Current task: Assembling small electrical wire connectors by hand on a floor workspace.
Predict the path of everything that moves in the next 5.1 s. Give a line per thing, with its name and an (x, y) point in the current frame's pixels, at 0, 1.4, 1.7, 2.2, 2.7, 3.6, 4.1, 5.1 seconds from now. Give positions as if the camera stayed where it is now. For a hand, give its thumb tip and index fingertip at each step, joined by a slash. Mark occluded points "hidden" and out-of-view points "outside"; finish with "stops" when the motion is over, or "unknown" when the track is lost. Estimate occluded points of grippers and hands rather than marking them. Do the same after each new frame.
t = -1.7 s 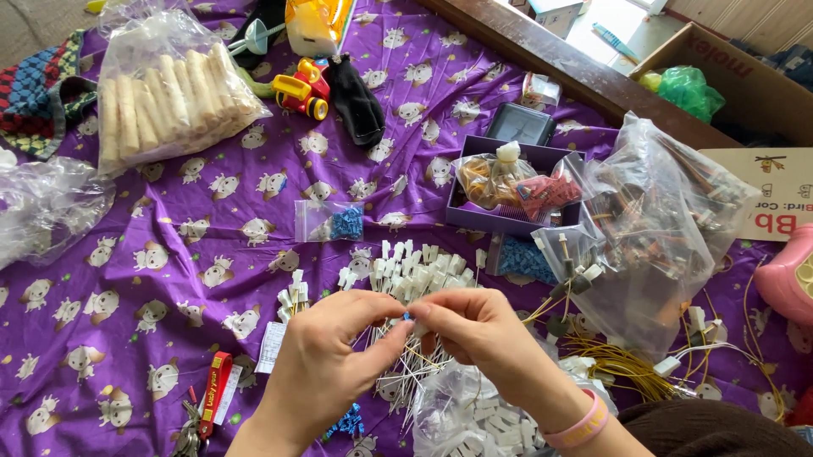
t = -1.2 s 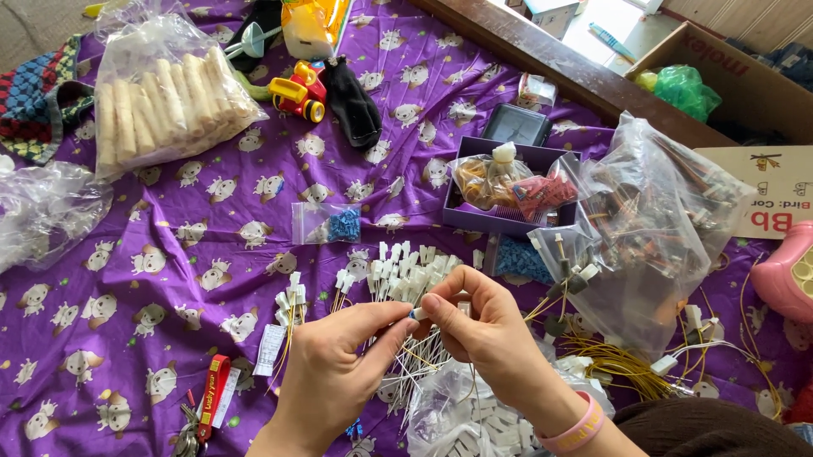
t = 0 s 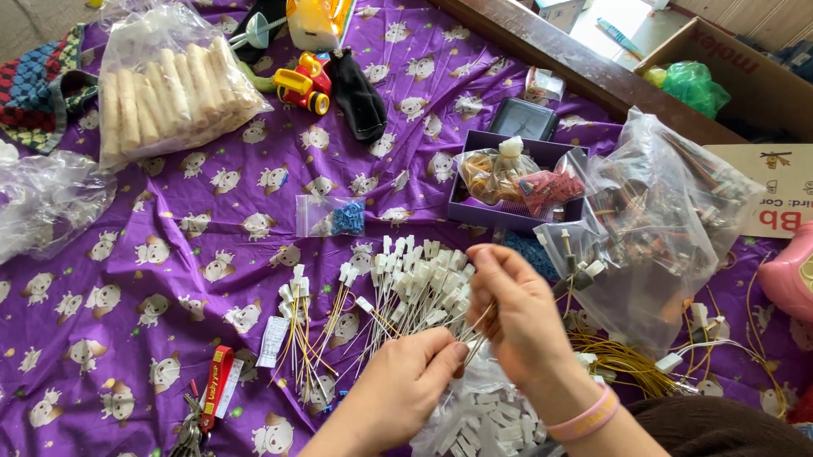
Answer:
bunch of white connectors with yellow wires: (483, 317) (490, 336) (494, 326) (484, 321) (476, 316) (472, 359) (471, 350) (481, 317)
white connector with yellow wires: (348, 274) (348, 274) (348, 274) (348, 274) (349, 276) (418, 308) (429, 308) (431, 313)
left hand: (457, 354)/(452, 379) (326, 381)/(330, 378) (333, 390)/(337, 392) (354, 311)/(358, 303) (357, 308)/(353, 311) (405, 319)/(420, 307) (411, 321)/(423, 305) (421, 315)/(427, 315)
right hand: (484, 257)/(473, 255) (436, 295)/(428, 304) (439, 298)/(436, 302) (427, 309)/(420, 310) (434, 303)/(427, 315) (426, 313)/(415, 319) (447, 291)/(437, 299) (441, 305)/(445, 312)

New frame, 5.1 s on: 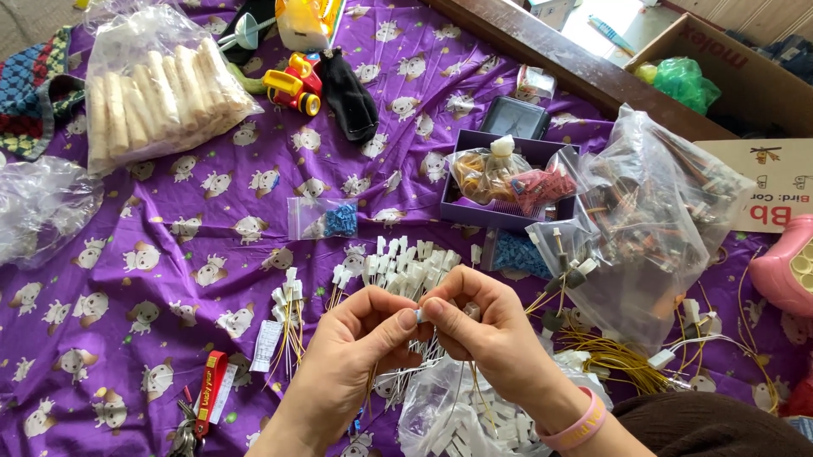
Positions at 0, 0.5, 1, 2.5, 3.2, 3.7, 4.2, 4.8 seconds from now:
bunch of white connectors with yellow wires: (471, 317) (460, 311) (478, 316) (461, 308) (467, 318) (464, 316) (487, 315) (490, 306)
white connector with yellow wires: hidden hidden (321, 261) (413, 304) (422, 302) (418, 316) hidden hidden
white connector with yellow wires: hidden hidden hidden hidden hidden hidden (450, 281) (456, 260)
left hand: (411, 317)/(418, 317) (413, 329)/(420, 346) (317, 288)/(312, 297) (393, 315)/(399, 284) (413, 316)/(422, 292) (413, 325)/(421, 315) (361, 287)/(369, 291) (321, 320)/(317, 328)
right hand: (431, 306)/(435, 313) (459, 260)/(447, 295) (463, 255)/(456, 284) (423, 301)/(418, 298) (438, 292)/(425, 312) (428, 304)/(415, 319) (462, 274)/(460, 280) (467, 259)/(461, 262)

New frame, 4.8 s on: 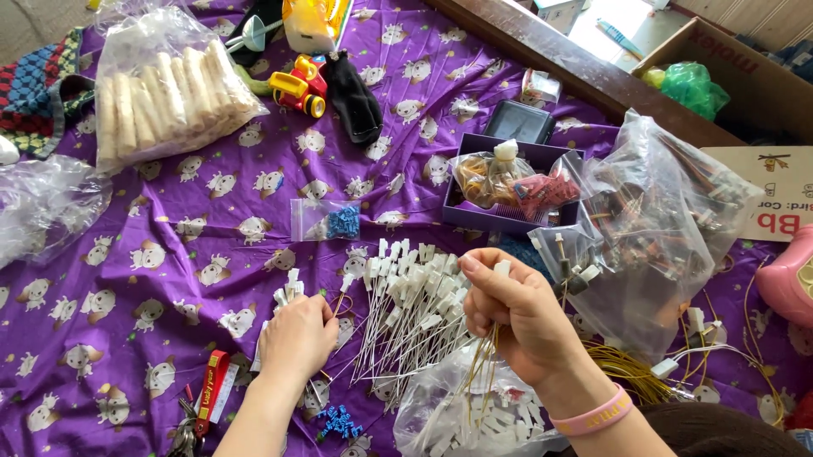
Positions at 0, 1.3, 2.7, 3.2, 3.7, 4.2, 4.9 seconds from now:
bunch of white connectors with yellow wires: (495, 311) (494, 319) (462, 317) (459, 316) (486, 322) (488, 329) (492, 316)
white connector with yellow wires: (462, 264) (457, 273) (417, 322) (424, 319) hidden hidden hidden
white connector with yellow wires: hidden hidden hidden hidden (292, 295) (441, 284) (456, 284)
left hand: (327, 321)/(323, 329) (355, 405)/(355, 400) (406, 334)/(415, 316) (417, 329)/(423, 344) (290, 318)/(291, 326) (343, 333)/(339, 340) (335, 405)/(337, 396)
right hand: (472, 264)/(466, 267) (470, 265)/(465, 266) (428, 305)/(424, 315) (434, 299)/(412, 290) (470, 265)/(462, 278) (448, 288)/(437, 289) (462, 275)/(461, 279)

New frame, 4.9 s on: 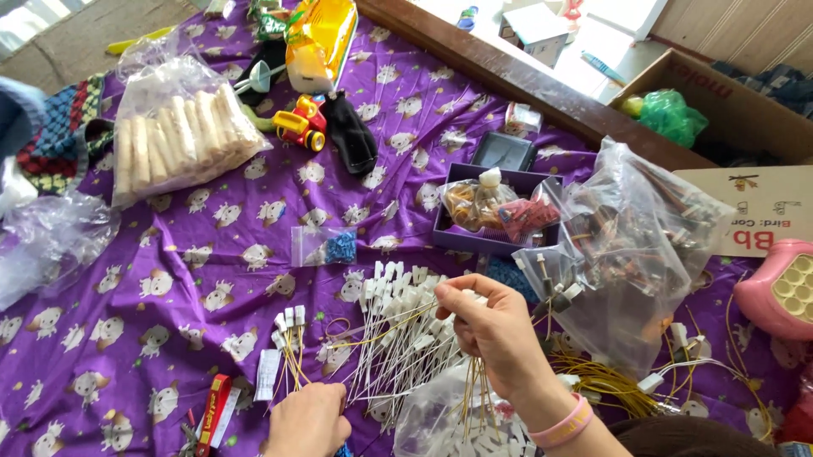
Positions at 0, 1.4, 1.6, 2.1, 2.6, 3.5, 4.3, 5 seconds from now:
bunch of white connectors with yellow wires: (474, 330) (458, 329) (457, 331) (461, 336) (491, 326) (486, 328) (487, 330) (449, 354)
white connector with yellow wires: (440, 301) (413, 326) (412, 334) (425, 320) hidden hidden hidden hidden
white connector with yellow wires: hidden hidden hidden hidden (308, 313) (451, 286) (445, 290) (391, 332)
left hand: (331, 423)/(333, 414) (404, 334)/(414, 325) (405, 337)/(410, 334) (385, 330)/(393, 327) (303, 341)/(303, 345) (310, 421)/(316, 420) (310, 428)/(309, 424) (380, 345)/(395, 329)
right hand: (445, 292)/(444, 296) (424, 315)/(422, 320) (420, 326)/(422, 330) (438, 305)/(431, 311) (475, 275)/(470, 277) (458, 284)/(449, 273) (455, 284)/(451, 282) (404, 338)/(391, 337)

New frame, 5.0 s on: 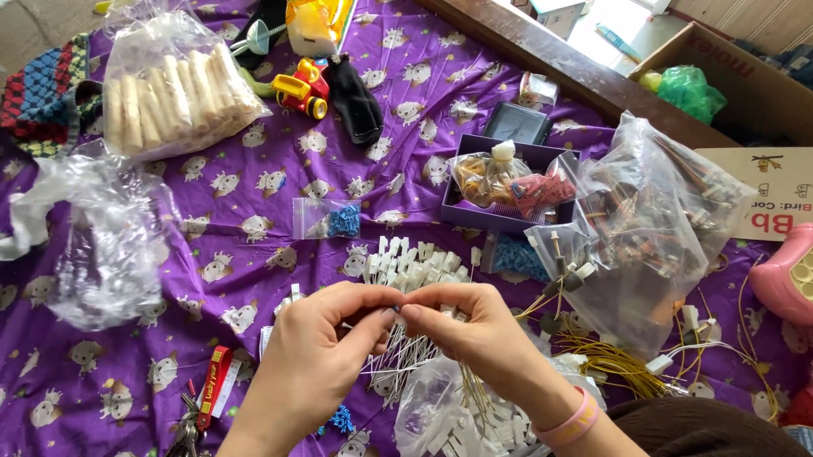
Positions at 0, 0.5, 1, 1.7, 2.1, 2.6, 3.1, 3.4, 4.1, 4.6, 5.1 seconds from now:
bunch of white connectors with yellow wires: (457, 333) (468, 329) (471, 328) (471, 324) (470, 318) (492, 311) (469, 323) (473, 320) (476, 324) (463, 329) (470, 324)
white connector with yellow wires: (398, 308) (415, 301) (417, 302) (416, 326) (445, 298) hidden hidden hidden hidden hidden hidden
white connector with yellow wires: hidden hidden hidden hidden hidden (304, 292) (384, 303) (426, 304) (423, 302) (405, 310) (418, 310)
left hand: (387, 322)/(402, 306) (403, 312)/(412, 296) (402, 313)/(414, 292) (411, 334)/(415, 332) (400, 335)/(405, 339) (295, 328)/(292, 337) (358, 318)/(356, 316) (350, 349)/(349, 347) (342, 396)/(340, 398) (400, 324)/(408, 310) (419, 327)/(418, 304)
right hand: (411, 316)/(397, 314) (433, 296)/(431, 292) (437, 295)/(442, 298) (424, 323)/(432, 324) (449, 269)/(446, 289) (470, 270)/(472, 255) (417, 314)/(408, 288) (427, 304)/(422, 301) (422, 304)/(414, 300) (418, 309)/(405, 310) (431, 304)/(434, 304)

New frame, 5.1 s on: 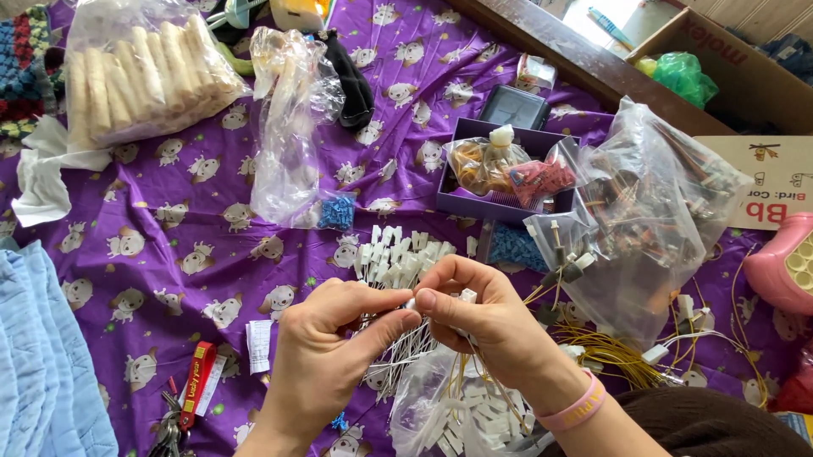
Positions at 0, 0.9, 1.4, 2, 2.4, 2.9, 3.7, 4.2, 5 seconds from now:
bunch of white connectors with yellow wires: (467, 317) (473, 315) (474, 311) (520, 250) (506, 247) (465, 271) (435, 284) (487, 251) (477, 253)
left hand: (415, 322)/(414, 298) (408, 321)/(406, 323) (484, 358)/(482, 349) (362, 349)/(333, 342) (332, 423)/(323, 408) (322, 403)/(319, 390) (373, 310)/(381, 311) (327, 382)/(322, 376) (307, 397)/(314, 387)
right hand: (426, 298)/(429, 298) (427, 304)/(432, 306) (460, 256)/(459, 267) (496, 231)/(449, 226) (482, 232)/(442, 239) (430, 279)/(409, 279) (400, 304)/(387, 286) (452, 253)/(449, 254) (446, 258)/(443, 275)

